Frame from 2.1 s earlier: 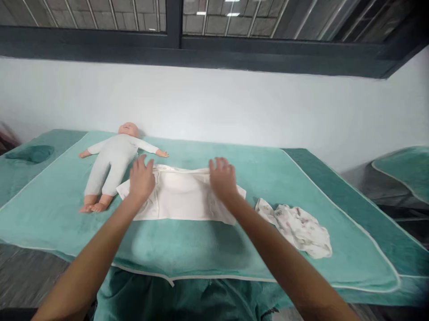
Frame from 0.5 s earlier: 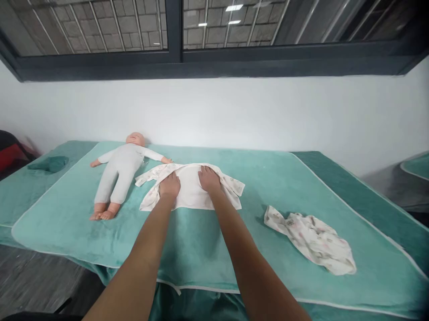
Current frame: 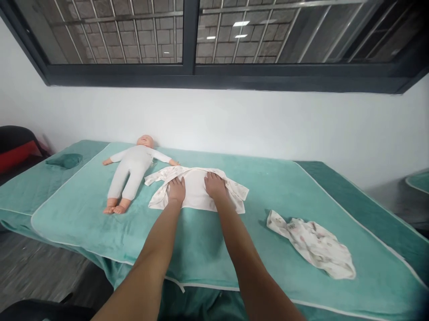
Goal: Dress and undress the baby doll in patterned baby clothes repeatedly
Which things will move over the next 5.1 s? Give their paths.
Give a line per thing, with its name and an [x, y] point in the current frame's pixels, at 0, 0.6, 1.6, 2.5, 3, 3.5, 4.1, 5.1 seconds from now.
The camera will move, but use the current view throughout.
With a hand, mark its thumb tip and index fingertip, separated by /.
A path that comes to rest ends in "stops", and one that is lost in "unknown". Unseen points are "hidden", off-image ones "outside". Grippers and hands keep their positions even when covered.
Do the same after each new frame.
baby doll: [135, 165] [135, 165] [138, 168] [195, 183] [197, 186] stops
patterned baby shirt: [195, 188] [197, 188] [214, 201] [214, 201] [214, 201] [174, 198] [169, 195] [172, 189]
left hand: [181, 186]/[183, 178] [178, 194]/[181, 189] [127, 167]/[129, 163] [189, 186]/[185, 175] [181, 185]/[183, 179] [169, 175]/[169, 174] [169, 169]/[168, 169] [175, 161]/[176, 164]
right hand: [207, 178]/[208, 174] [210, 187]/[207, 184] [143, 145]/[150, 148] unknown

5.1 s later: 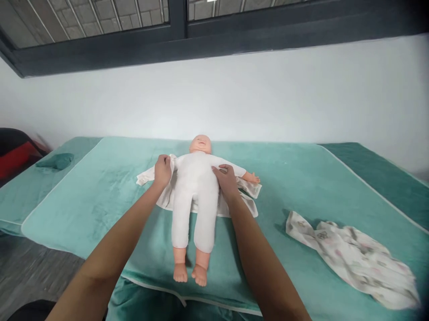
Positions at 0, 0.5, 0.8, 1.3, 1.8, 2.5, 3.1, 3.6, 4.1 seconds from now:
baby doll: [197, 185] [193, 190] [192, 191] [191, 190] [191, 190] [191, 190] [186, 190] [183, 189] [181, 188]
patterned baby shirt: [169, 188] [175, 174] [182, 181] [182, 185] [178, 184] [179, 184] [205, 189] [209, 194] [206, 193]
left hand: [168, 157]/[170, 160] [197, 178]/[200, 171] [182, 198]/[176, 186] [167, 199]/[172, 197] [135, 176]/[135, 167] [128, 175]/[131, 172] [159, 168]/[160, 163] [222, 171]/[226, 170] [215, 169]/[222, 167]
right hand: [212, 168]/[218, 167] [206, 172]/[210, 171] [207, 171]/[209, 171] [207, 171]/[209, 172] [207, 171]/[208, 172] [240, 168]/[239, 171] [236, 164]/[236, 167] [229, 171]/[232, 175] [238, 187]/[240, 187]

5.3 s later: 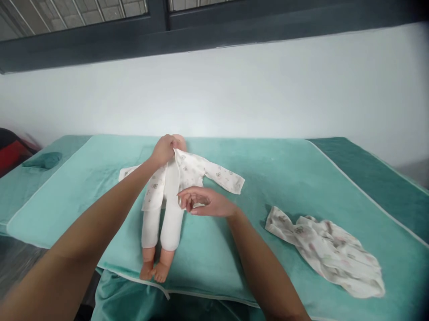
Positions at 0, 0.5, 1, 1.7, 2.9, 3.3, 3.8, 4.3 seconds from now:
patterned baby shirt: [182, 177] [179, 180] [175, 179] [175, 180] [171, 181] [171, 181] [168, 182] [171, 178]
left hand: [175, 150]/[175, 148] [178, 162]/[180, 157] [165, 156]/[163, 152] [129, 172]/[128, 162] [125, 173]/[129, 168] [126, 174]/[130, 168] [141, 179]/[145, 178] [152, 175]/[156, 176]
right hand: [192, 210]/[180, 195] [183, 210]/[186, 202] [188, 192]/[185, 195] [206, 177]/[206, 181] [184, 213]/[182, 212] [202, 207]/[199, 208] [189, 180]/[191, 177] [183, 173]/[178, 167]

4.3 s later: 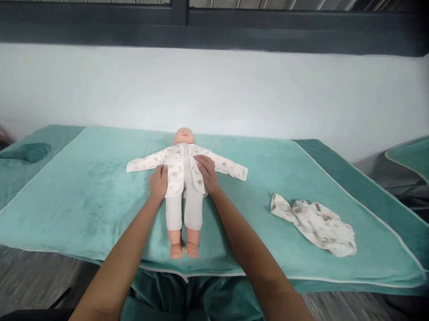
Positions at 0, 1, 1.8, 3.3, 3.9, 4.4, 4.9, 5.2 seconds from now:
patterned baby shirt: [185, 169] [180, 172] [184, 171] [190, 161] [184, 166] [172, 173] stops
patterned baby pants: [317, 225] [317, 225] [317, 225] [317, 225] [307, 216] [210, 165] [196, 187] [174, 210]
right hand: [200, 164]/[194, 158] [193, 186]/[193, 188] [202, 167]/[206, 176] [210, 183]/[210, 178] [302, 217]/[303, 210] [213, 140]/[211, 144] [229, 174]/[219, 190] [221, 184]/[219, 165]

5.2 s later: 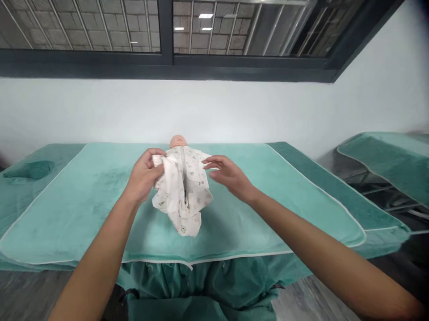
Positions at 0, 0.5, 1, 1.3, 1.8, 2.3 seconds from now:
patterned baby pants: [180, 194] [187, 189] [176, 189] [184, 199] [187, 210] [183, 209]
left hand: [171, 166]/[165, 156] [164, 170]/[170, 166] [156, 142]/[158, 148] [194, 183]/[193, 178] [190, 188]/[182, 196] [183, 177]/[188, 177]
right hand: [210, 173]/[207, 161] [190, 154]/[201, 155] [177, 168]/[189, 166] [180, 147]/[188, 155] [187, 171]/[181, 175] [190, 199]/[184, 196]

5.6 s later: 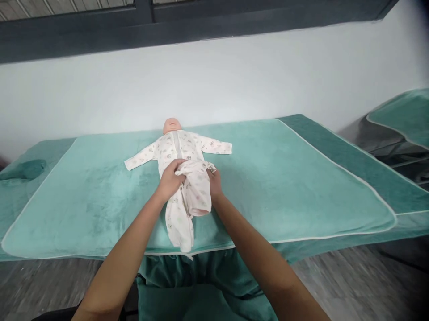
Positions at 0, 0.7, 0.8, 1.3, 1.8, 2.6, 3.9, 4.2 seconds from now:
patterned baby pants: [189, 194] [183, 199] [182, 200] [182, 198] [182, 203] [185, 199] [191, 214] [190, 220]
left hand: [183, 178]/[188, 163] [174, 173]/[173, 168] [173, 176]/[170, 168] [179, 183]/[177, 172] [171, 182]/[169, 178] [177, 160]/[180, 169] [184, 204]/[177, 197] [177, 225]/[175, 216]
right hand: [203, 168]/[201, 169] [181, 178]/[181, 170] [170, 177]/[173, 170] [182, 169]/[185, 164] [181, 190]/[173, 176] [185, 190]/[175, 176] [178, 195]/[177, 193] [179, 200]/[180, 196]

